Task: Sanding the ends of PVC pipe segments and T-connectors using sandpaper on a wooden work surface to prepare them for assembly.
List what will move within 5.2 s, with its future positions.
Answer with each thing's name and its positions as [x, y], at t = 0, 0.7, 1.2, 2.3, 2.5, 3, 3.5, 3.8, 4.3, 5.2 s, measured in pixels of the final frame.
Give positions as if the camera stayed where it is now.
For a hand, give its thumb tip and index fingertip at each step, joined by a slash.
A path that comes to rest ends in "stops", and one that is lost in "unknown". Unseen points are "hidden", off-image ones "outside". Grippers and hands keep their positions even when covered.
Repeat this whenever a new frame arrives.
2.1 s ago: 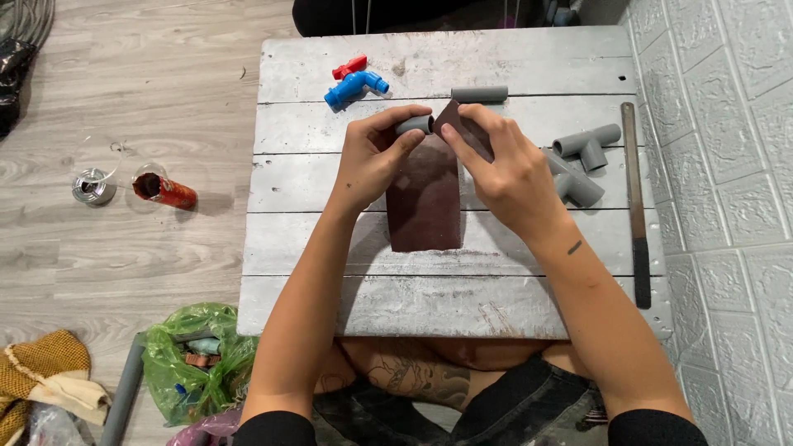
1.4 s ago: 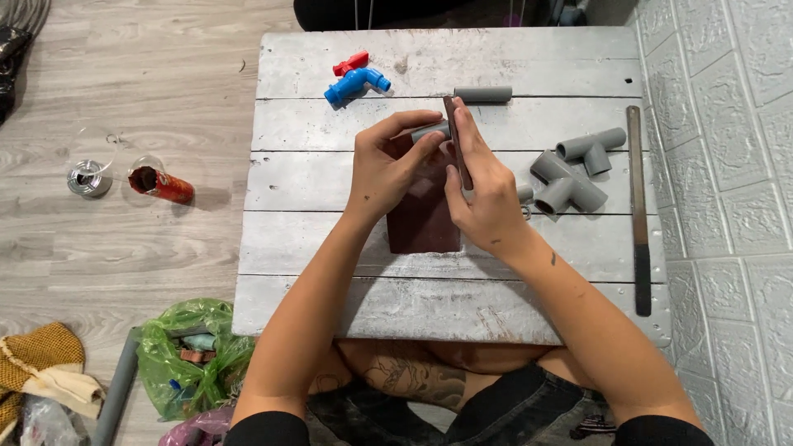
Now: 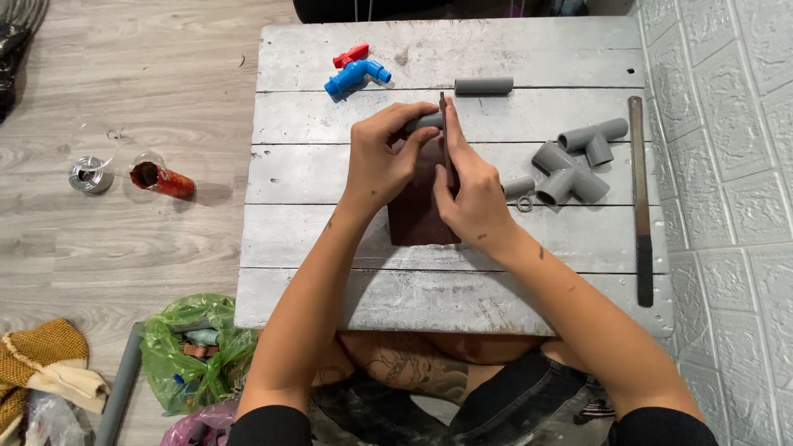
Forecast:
short gray PVC pipe segment: [424, 121] [430, 124] [429, 127] [449, 134] [441, 129] [445, 133] [433, 131] [431, 123] [435, 130] [436, 139]
small folded brown sandpaper: [446, 139] [459, 120] [446, 122] [470, 124] [462, 125] [462, 119] [477, 115] [460, 129] [459, 134] [456, 125]
left hand: [435, 125]/[437, 104] [441, 140]/[438, 108] [436, 139]/[438, 111] [456, 153]/[459, 118] [447, 145]/[448, 114] [450, 150]/[454, 116] [441, 147]/[444, 117] [437, 138]/[440, 109] [446, 141]/[444, 112] [444, 142]/[449, 121]
right hand: [444, 166]/[449, 106] [470, 158]/[474, 91] [462, 161]/[448, 107] [461, 151]/[471, 91] [462, 153]/[466, 95] [459, 153]/[458, 87] [479, 142]/[484, 79] [469, 158]/[465, 97] [465, 149]/[458, 96] [466, 144]/[444, 92]

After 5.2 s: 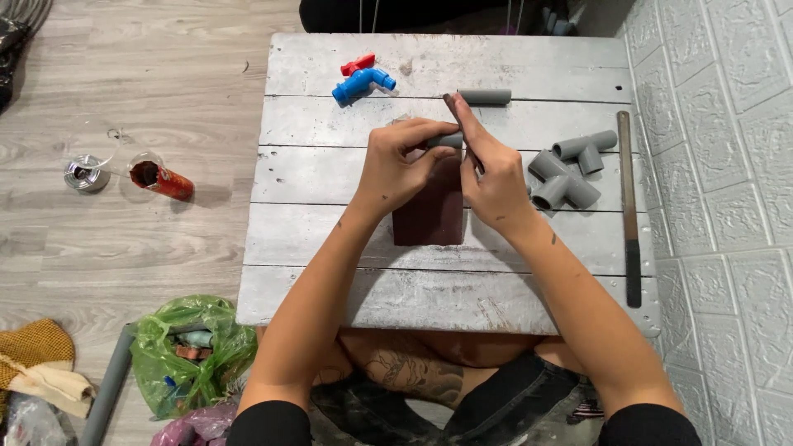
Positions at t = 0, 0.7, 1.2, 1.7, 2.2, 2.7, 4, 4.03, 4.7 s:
short gray PVC pipe segment: [445, 141] [448, 143] [444, 130] [438, 132] [442, 128] [439, 126] [453, 146] [452, 145] [437, 136]
small folded brown sandpaper: [465, 129] [479, 125] [470, 137] [458, 124] [473, 138] [465, 143] [467, 128] [467, 129] [481, 129]
left hand: [453, 144]/[458, 124] [455, 149]/[462, 130] [450, 138]/[452, 115] [447, 136]/[445, 117] [450, 133]/[449, 113] [448, 132]/[449, 110] [457, 151]/[464, 131] [454, 147]/[460, 126] [441, 146]/[443, 122]
right hand: [472, 147]/[455, 96] [482, 139]/[478, 85] [468, 154]/[469, 98] [476, 142]/[448, 126] [470, 151]/[471, 101] [461, 161]/[461, 106] [484, 149]/[463, 108] [484, 148]/[463, 108] [492, 141]/[470, 99]

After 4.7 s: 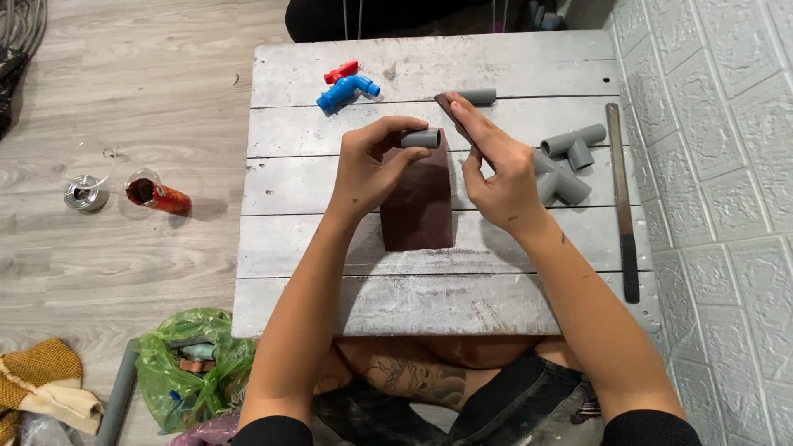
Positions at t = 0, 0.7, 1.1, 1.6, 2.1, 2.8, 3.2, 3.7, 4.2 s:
short gray PVC pipe segment: [421, 139] [415, 128] [412, 122] [416, 130] [424, 127] [424, 130] [433, 139] stops
small folded brown sandpaper: [463, 129] [442, 132] [473, 118] [457, 126] [451, 136] [446, 135] [451, 132] [450, 131] [450, 125]
left hand: [427, 148]/[426, 124] [424, 134]/[423, 112] [421, 134]/[417, 109] [409, 130]/[426, 121] [425, 130]/[430, 109] [429, 134]/[434, 122] [438, 145]/[442, 131] [445, 148]/[447, 132] [445, 148]/[446, 128]
right hand: [477, 141]/[449, 100] [458, 148]/[430, 103] [485, 148]/[470, 79] [475, 150]/[445, 120] [452, 150]/[448, 102] [453, 154]/[441, 108] [458, 146]/[447, 99] [461, 150]/[448, 101] [461, 152]/[449, 98]

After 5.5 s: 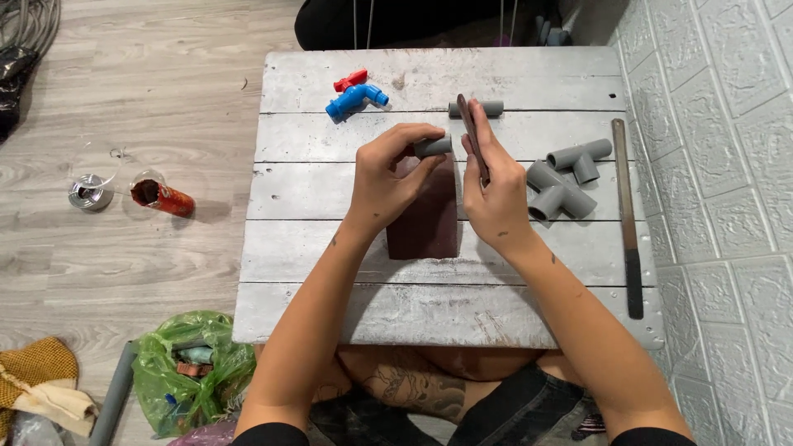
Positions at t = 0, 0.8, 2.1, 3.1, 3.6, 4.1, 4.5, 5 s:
small folded brown sandpaper: [473, 139] [457, 143] [458, 148] [455, 149] [454, 148] [456, 146] [451, 149] [455, 136]
right hand: [473, 150]/[474, 99] [459, 170]/[449, 115] [455, 166]/[453, 115] [452, 167]/[450, 112] [449, 170]/[453, 115] [451, 166]/[454, 114] [452, 178]/[450, 117] [464, 165]/[454, 111]

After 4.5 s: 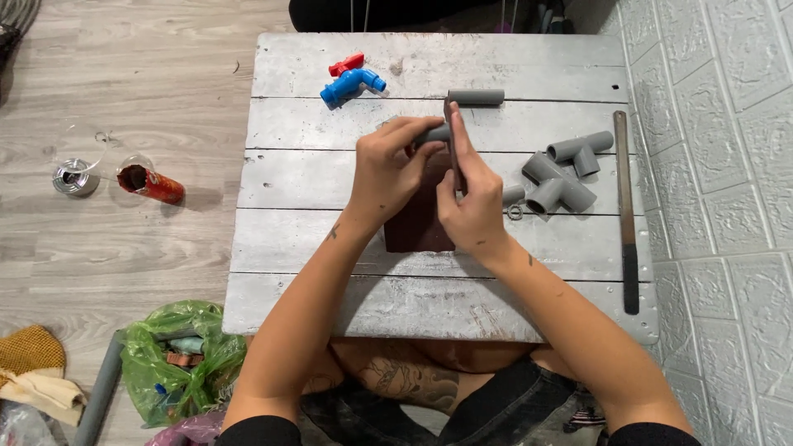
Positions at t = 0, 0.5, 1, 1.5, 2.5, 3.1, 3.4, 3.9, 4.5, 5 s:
short gray PVC pipe segment: [432, 134] [442, 143] [440, 140] [446, 136] [445, 135] [460, 151] [462, 156] [451, 177] [466, 227] [479, 267]
small folded brown sandpaper: [454, 144] [457, 130] [456, 130] [461, 128] [480, 123] [475, 150] stops
left hand: [440, 140]/[442, 117] [453, 150]/[455, 129] [443, 156]/[449, 127] [443, 146]/[446, 116] [452, 148]/[454, 118] [457, 166]/[465, 109] [386, 111]/[392, 153] [441, 146]/[425, 178] [355, 241]/[370, 216] [290, 320]/[295, 283]
right hand: [453, 173]/[453, 111] [465, 161]/[457, 105] [457, 167]/[457, 104] [455, 168]/[458, 106] [487, 156]/[486, 88] [466, 153]/[460, 133] [456, 161]/[454, 135] [516, 133]/[518, 175] [425, 322]/[409, 283] [460, 283]/[446, 259]

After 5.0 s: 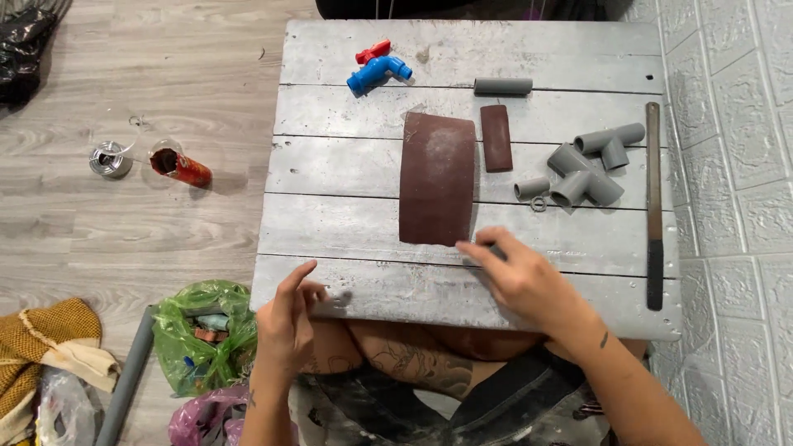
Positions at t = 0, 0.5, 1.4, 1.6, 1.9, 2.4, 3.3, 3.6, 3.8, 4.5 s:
short gray PVC pipe segment: [496, 251] [476, 230] [437, 186] [436, 169] [448, 181] [403, 179] [492, 186] [492, 186] [500, 240] [357, 194]
large brown sandpaper sheet: [437, 178] [437, 178] [369, 187] stops
left hand: [308, 297]/[313, 261] [398, 229]/[383, 163] [375, 246]/[363, 208] [388, 268]/[386, 224] [334, 234]/[304, 183] [315, 231]/[296, 198] [302, 239]/[288, 209] [303, 239]/[290, 211] [304, 235]/[292, 211] [293, 226]/[284, 205]
right hand: [476, 266]/[464, 241] [498, 159]/[472, 129] [452, 180]/[437, 182] [452, 171]/[430, 172] [457, 193]/[434, 179] [416, 195]/[391, 184] [598, 239]/[607, 189] [557, 248]/[562, 210] [489, 259]/[479, 230] [455, 178]/[420, 162]

